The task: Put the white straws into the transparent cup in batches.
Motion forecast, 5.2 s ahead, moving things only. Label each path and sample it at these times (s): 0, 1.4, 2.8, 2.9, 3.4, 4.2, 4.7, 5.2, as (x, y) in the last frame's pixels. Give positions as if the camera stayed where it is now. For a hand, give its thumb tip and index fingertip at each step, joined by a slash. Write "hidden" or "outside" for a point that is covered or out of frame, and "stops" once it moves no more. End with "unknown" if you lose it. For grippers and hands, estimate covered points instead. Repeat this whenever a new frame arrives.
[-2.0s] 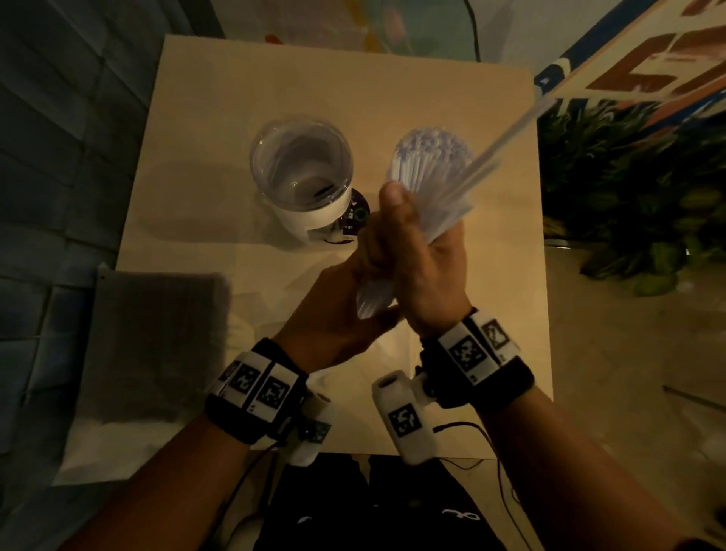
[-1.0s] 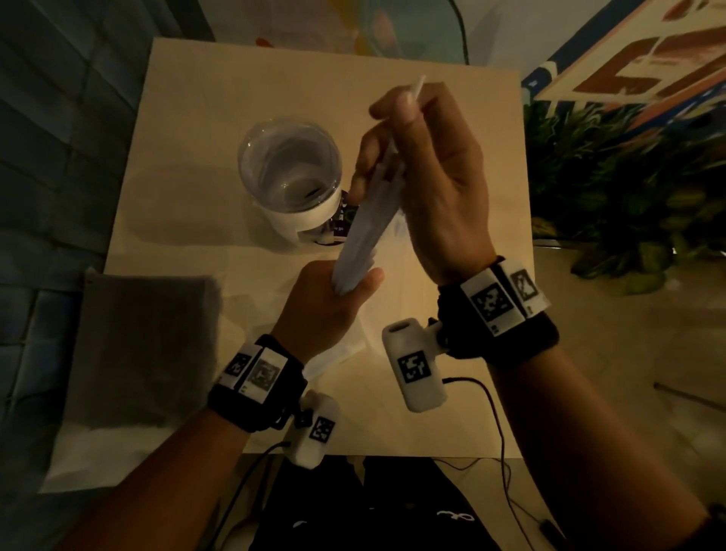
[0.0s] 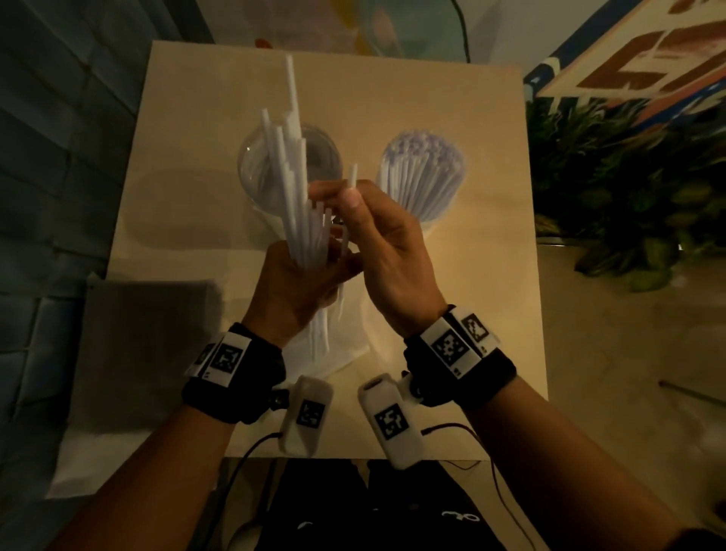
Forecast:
bunch of white straws: (304, 227) (298, 212) (388, 261) (413, 245) (477, 123) hidden hidden hidden
single white straw: (347, 227) (329, 205) hidden hidden hidden hidden hidden hidden
translucent plastic bag: (340, 335) (340, 335) (340, 335) (340, 335) (340, 335) (374, 286) (344, 333) (345, 343)
left hand: (363, 258)/(343, 257) (341, 241)/(330, 273) (367, 279)/(378, 289) (364, 279)/(381, 293) (426, 227)/(365, 173) (352, 325)/(320, 271) (335, 374)/(303, 310) (327, 366)/(307, 326)
right hand: (352, 194)/(317, 195) (354, 219)/(321, 233) (335, 238)/(344, 261) (369, 216)/(371, 239) (450, 86)/(452, 118) (445, 268)/(437, 277) unknown

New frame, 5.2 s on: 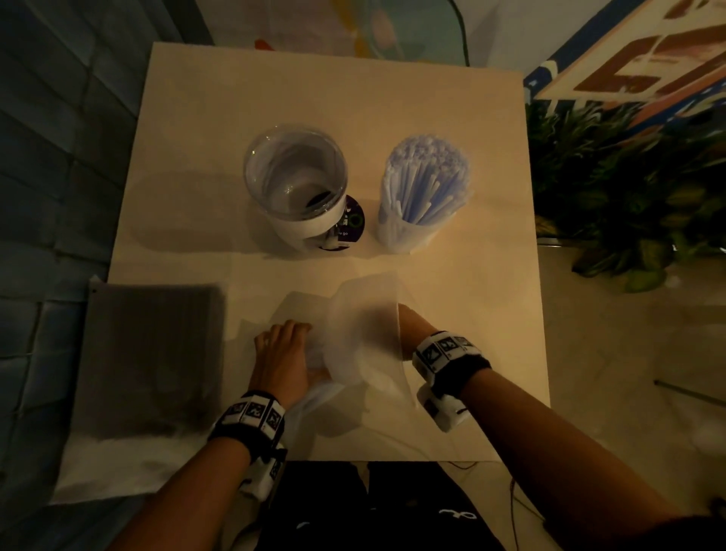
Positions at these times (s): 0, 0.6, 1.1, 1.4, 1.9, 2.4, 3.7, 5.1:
bunch of white straws: hidden (362, 328) (366, 324) (374, 317) (387, 303) (449, 274) (433, 154) hidden
translucent plastic bag: (352, 347) (345, 339) (349, 334) (353, 331) (359, 331) (345, 338) (373, 320) (373, 320)
left hand: (332, 369)/(311, 329) (310, 358)/(317, 344) (317, 354)/(326, 337) (326, 355)/(334, 331) (341, 349)/(344, 333) (331, 359)/(311, 341) (439, 229)/(394, 166) (391, 228)/(355, 174)
right hand: (367, 335)/(369, 322) (362, 312)/(364, 318) (372, 306)/(375, 312) unknown

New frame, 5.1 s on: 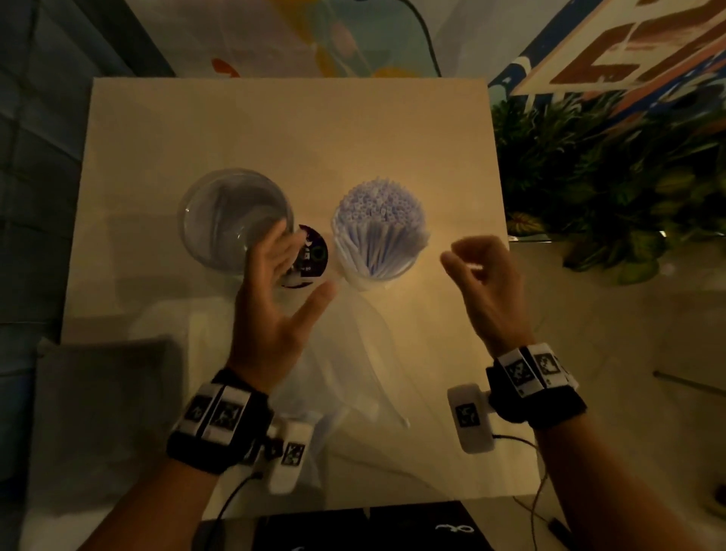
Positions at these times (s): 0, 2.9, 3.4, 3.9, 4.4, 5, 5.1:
bunch of white straws: hidden hidden hidden (386, 362) (439, 289) (428, 282) (436, 282)
translucent plastic bag: (335, 375) (337, 414) (337, 410) (331, 413) (314, 405) (241, 431) (241, 431)
left hand: (332, 286)/(289, 230) (314, 377)/(312, 380) (310, 380)/(313, 383) (300, 391)/(306, 393) (289, 393)/(292, 390) (417, 371)/(379, 290) (406, 330)/(389, 318)

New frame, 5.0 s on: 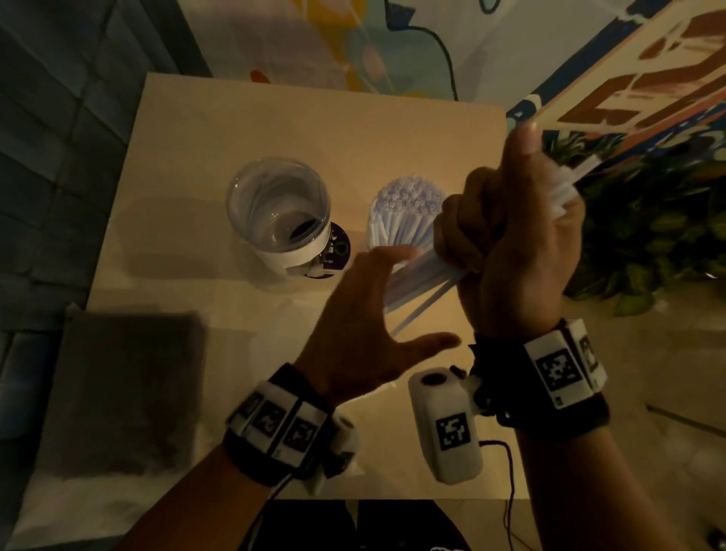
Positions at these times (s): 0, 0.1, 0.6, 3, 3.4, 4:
bunch of white straws: (476, 244) (481, 247) (484, 259) hidden hidden hidden
translucent plastic bag: (301, 352) (301, 352) (301, 352) (356, 386) (359, 381) (378, 367)
left hand: (454, 334)/(420, 263) (442, 301)/(423, 293) (368, 251)/(418, 284) (336, 348)/(327, 343) (319, 335)/(310, 333) (327, 384)/(320, 382)
right hand: (510, 138)/(502, 210) (493, 155)/(490, 221) (487, 194)/(476, 239) unknown

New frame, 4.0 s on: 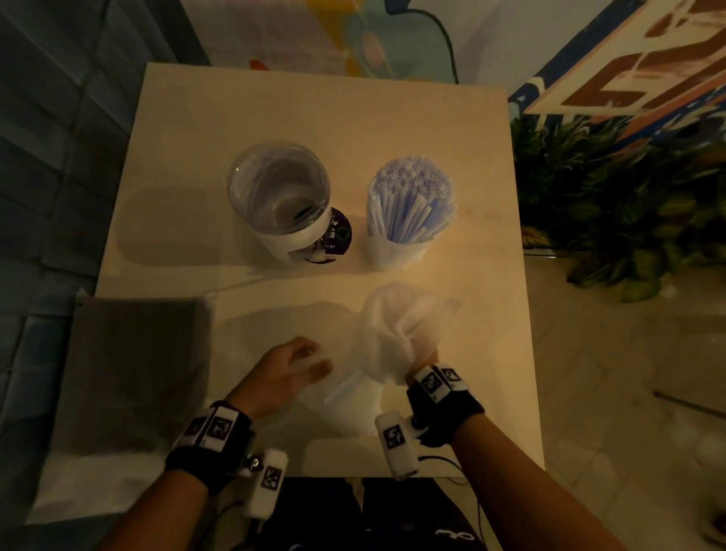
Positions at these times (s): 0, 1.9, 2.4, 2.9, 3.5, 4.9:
translucent plastic bag: (380, 347) (347, 356) (345, 361) (345, 372) (374, 363) (374, 363)
left hand: (330, 363)/(323, 361) (310, 400)/(296, 418) (291, 356)/(275, 341) (272, 350)/(275, 356) (362, 276)/(328, 240) (412, 232)/(386, 179)
right hand: (402, 339)/(431, 322) (494, 248)/(482, 273) unknown

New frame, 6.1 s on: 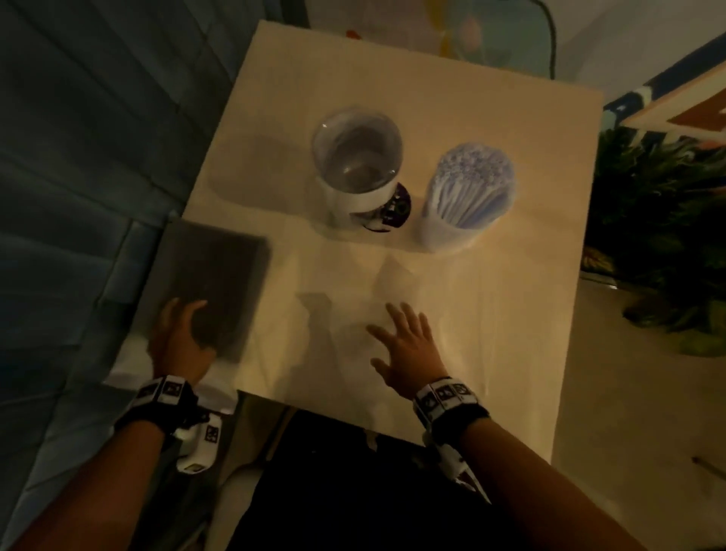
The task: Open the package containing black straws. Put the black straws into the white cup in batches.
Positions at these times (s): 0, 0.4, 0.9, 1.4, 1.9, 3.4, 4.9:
translucent plastic bag: (420, 341) (479, 358) (482, 353) stops
package of black straws: (198, 298) (239, 278) (240, 268) (229, 257) (222, 249) (234, 293) (248, 286)
left hand: (207, 356)/(204, 310) (263, 322)/(245, 277) (262, 295)/(248, 263) (322, 278)/(330, 283) (306, 222)/(303, 235) (304, 313)/(308, 316) (272, 314)/(270, 256)
right hand: (372, 360)/(368, 325) (424, 350)/(431, 343) (335, 326)/(333, 343) (323, 283)/(313, 302) (285, 335)/(283, 353) (311, 321)/(318, 314) (304, 292)/(306, 265)

